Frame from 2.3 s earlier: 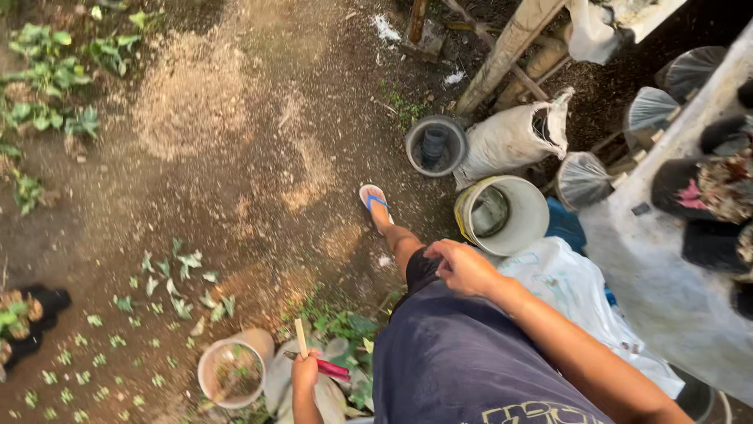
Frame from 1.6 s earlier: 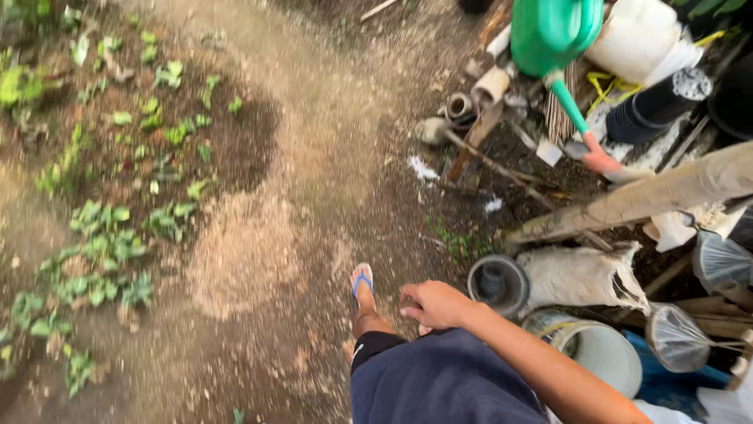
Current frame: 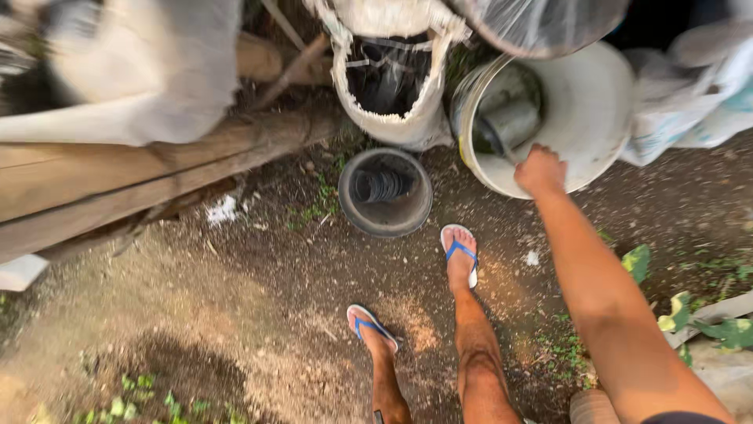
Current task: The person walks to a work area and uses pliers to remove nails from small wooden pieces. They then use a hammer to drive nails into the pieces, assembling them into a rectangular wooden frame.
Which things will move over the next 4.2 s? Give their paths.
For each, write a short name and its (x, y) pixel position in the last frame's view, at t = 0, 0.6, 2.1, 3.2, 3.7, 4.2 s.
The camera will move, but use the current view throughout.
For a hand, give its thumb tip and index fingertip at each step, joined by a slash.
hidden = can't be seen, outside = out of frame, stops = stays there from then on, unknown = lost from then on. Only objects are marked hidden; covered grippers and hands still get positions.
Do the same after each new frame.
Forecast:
gray plastic water dipper: (508, 125) (552, 188) outside outside hidden hidden
left hand: (387, 416)/(388, 412) outside/(404, 423) outside outside unknown
right hand: (512, 159)/(528, 143) (602, 273)/(585, 251) outside outside unknown

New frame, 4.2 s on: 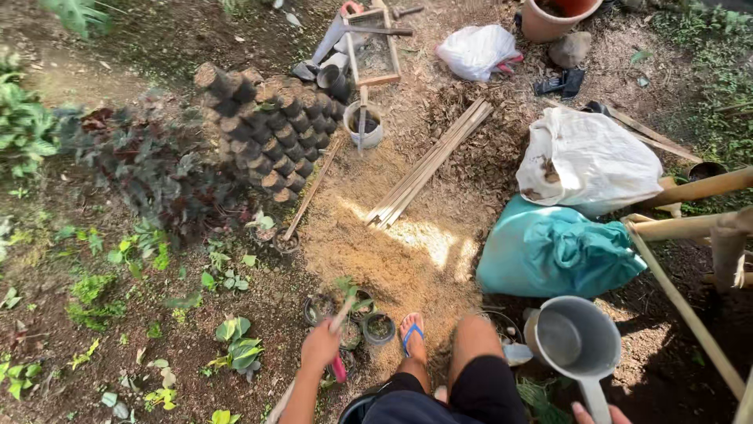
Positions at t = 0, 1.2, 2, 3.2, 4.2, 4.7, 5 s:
red-handled pliers: (338, 366) (395, 93) (381, 17) outside outside outside outside
long thin wooden strip: (314, 357) (384, 95) (378, 20) outside (408, 21) (404, 22) (402, 25)
left hand: (342, 329)/(339, 328) (391, 80)/(385, 85) (383, 18)/(376, 13) outside (414, 6)/(413, 8) (407, 4)/(408, 11) (408, 7)/(407, 11)

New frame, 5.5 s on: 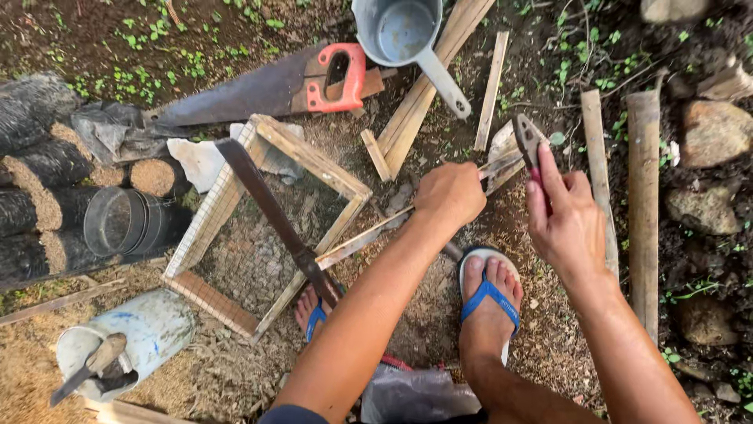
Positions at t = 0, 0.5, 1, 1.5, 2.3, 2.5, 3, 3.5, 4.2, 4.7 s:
red-handled pliers: (537, 170) (539, 165) (559, 191) (549, 219) (519, 175) (505, 170) (542, 153) (522, 173) (567, 186) (527, 220)
long thin wooden strip: (421, 207) (428, 211) (440, 207) (443, 208) (432, 224) (431, 223) (434, 219) (437, 219) (442, 210) (429, 201)
left hand: (473, 189)/(471, 188) (475, 190)/(471, 194) (483, 178)/(471, 179) (487, 182)/(477, 180) (480, 187)/(472, 206) (478, 193)/(471, 205) (479, 189)/(470, 201) (480, 184)/(469, 202) (477, 180)/(469, 194) (475, 182)/(474, 167)
right hand: (529, 186)/(539, 147) (532, 178)/(563, 142) (550, 212)/(549, 195) (547, 232)/(527, 212) (516, 201)/(531, 160) (509, 197)/(521, 154) (528, 185)/(546, 150) (520, 198)/(538, 161) (548, 215)/(576, 204) (532, 254)/(518, 255)

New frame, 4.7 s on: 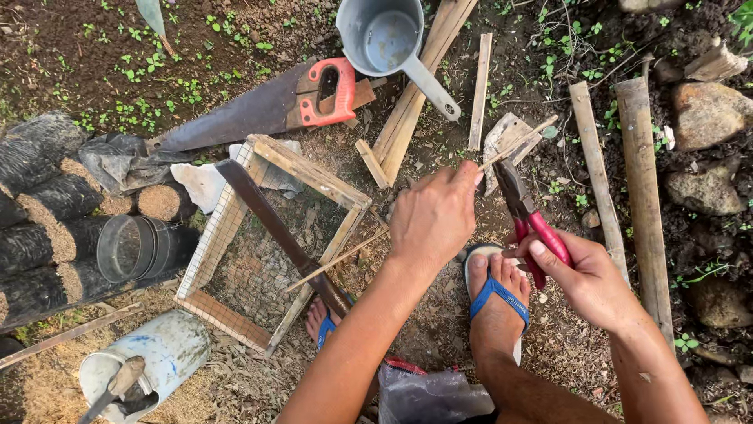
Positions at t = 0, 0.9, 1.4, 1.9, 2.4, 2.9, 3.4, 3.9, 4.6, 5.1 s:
red-handled pliers: (525, 216) (521, 197) (460, 126) (488, 150) (513, 124) outside (598, 193) (580, 198) (586, 200) (545, 167)
long thin wooden strip: (424, 205) (392, 181) (265, 90) (341, 157) (471, 101) outside hidden hidden hidden hidden
short thin wooden strip: (480, 92) (480, 92) (480, 92) (480, 92) (480, 92) (480, 92) (480, 92) (476, 90) (485, 116) (507, 180)
left hand: (468, 182)/(466, 168) (441, 146)/(441, 138) (280, 47)/(280, 61) (324, 95)/(359, 111) (436, 135)/(449, 136) (472, 185)/(465, 176) (474, 142)/(464, 138) (471, 146)/(458, 135) (459, 159)/(455, 156) (497, 188)/(497, 200)
right hand: (532, 249)/(519, 251) (529, 240)/(528, 245) (474, 147)/(467, 170) (487, 179)/(476, 182) (493, 177)/(517, 179) outside (569, 217)/(580, 228) (557, 224)/(568, 233) (569, 220)/(574, 223) (546, 187)/(545, 180)

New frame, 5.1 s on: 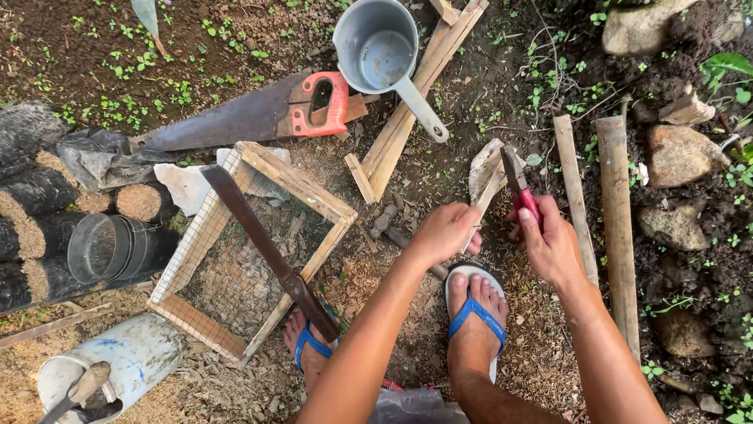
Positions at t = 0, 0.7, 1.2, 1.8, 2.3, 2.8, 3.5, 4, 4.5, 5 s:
red-handled pliers: (522, 192) (516, 184) (506, 185) (500, 187) (526, 195) (512, 194) (511, 193) (545, 186) (544, 208) (510, 203)
short thin wooden strip: (485, 203) (476, 206) (473, 206) (472, 209) (477, 207) (469, 205) (470, 209) (468, 206) (470, 218) (465, 210)
left hand: (476, 209)/(477, 220) (475, 209)/(474, 216) (474, 221)/(469, 221) (475, 222)/(470, 221) (477, 222)/(472, 220) (478, 223)/(473, 220) (476, 223)/(472, 220) (475, 221)/(472, 222) (468, 215)/(455, 216) (463, 216)/(461, 223)
right hand: (523, 211)/(523, 204) (516, 208)/(531, 195) (505, 212)/(517, 199) (504, 210)/(514, 198) (542, 207)/(511, 189) (514, 218)/(515, 183) (521, 218)/(523, 182) (540, 212)/(555, 179) (544, 230)/(537, 216) (510, 225)/(527, 187)

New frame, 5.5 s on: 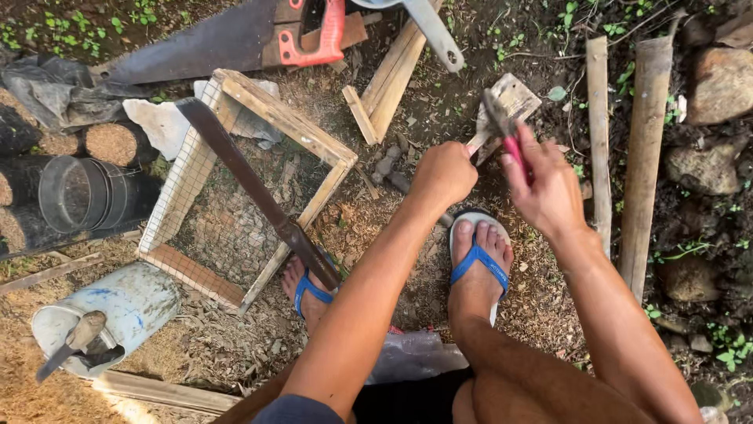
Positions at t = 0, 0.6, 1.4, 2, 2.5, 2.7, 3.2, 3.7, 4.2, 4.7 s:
red-handled pliers: (508, 139) (541, 142) (524, 178) (522, 184) (491, 127) (438, 30) (562, 121) (532, 158) (515, 140) (501, 130)
short thin wooden strip: (473, 145) (479, 140) (482, 117) (483, 123) (363, 60) (343, 75) (470, 136) (481, 138) (474, 154) (475, 148)
left hand: (468, 163)/(467, 165) (471, 145)/(465, 158) (466, 132)/(460, 130) (449, 126)/(454, 120) (369, 77)/(381, 94) (353, 87)/(371, 92) (468, 139)/(483, 112) (476, 159)/(472, 152) (473, 162)/(476, 177) (478, 157)/(473, 174)
right hand: (523, 153)/(534, 117) (530, 172)/(547, 148) (530, 208)/(512, 201) (522, 224)/(519, 228) (502, 153)/(497, 169) (453, 48)/(438, 72) (567, 140)/(541, 148) (533, 175)/(546, 155) (510, 163)/(518, 118) (503, 158)/(505, 117)

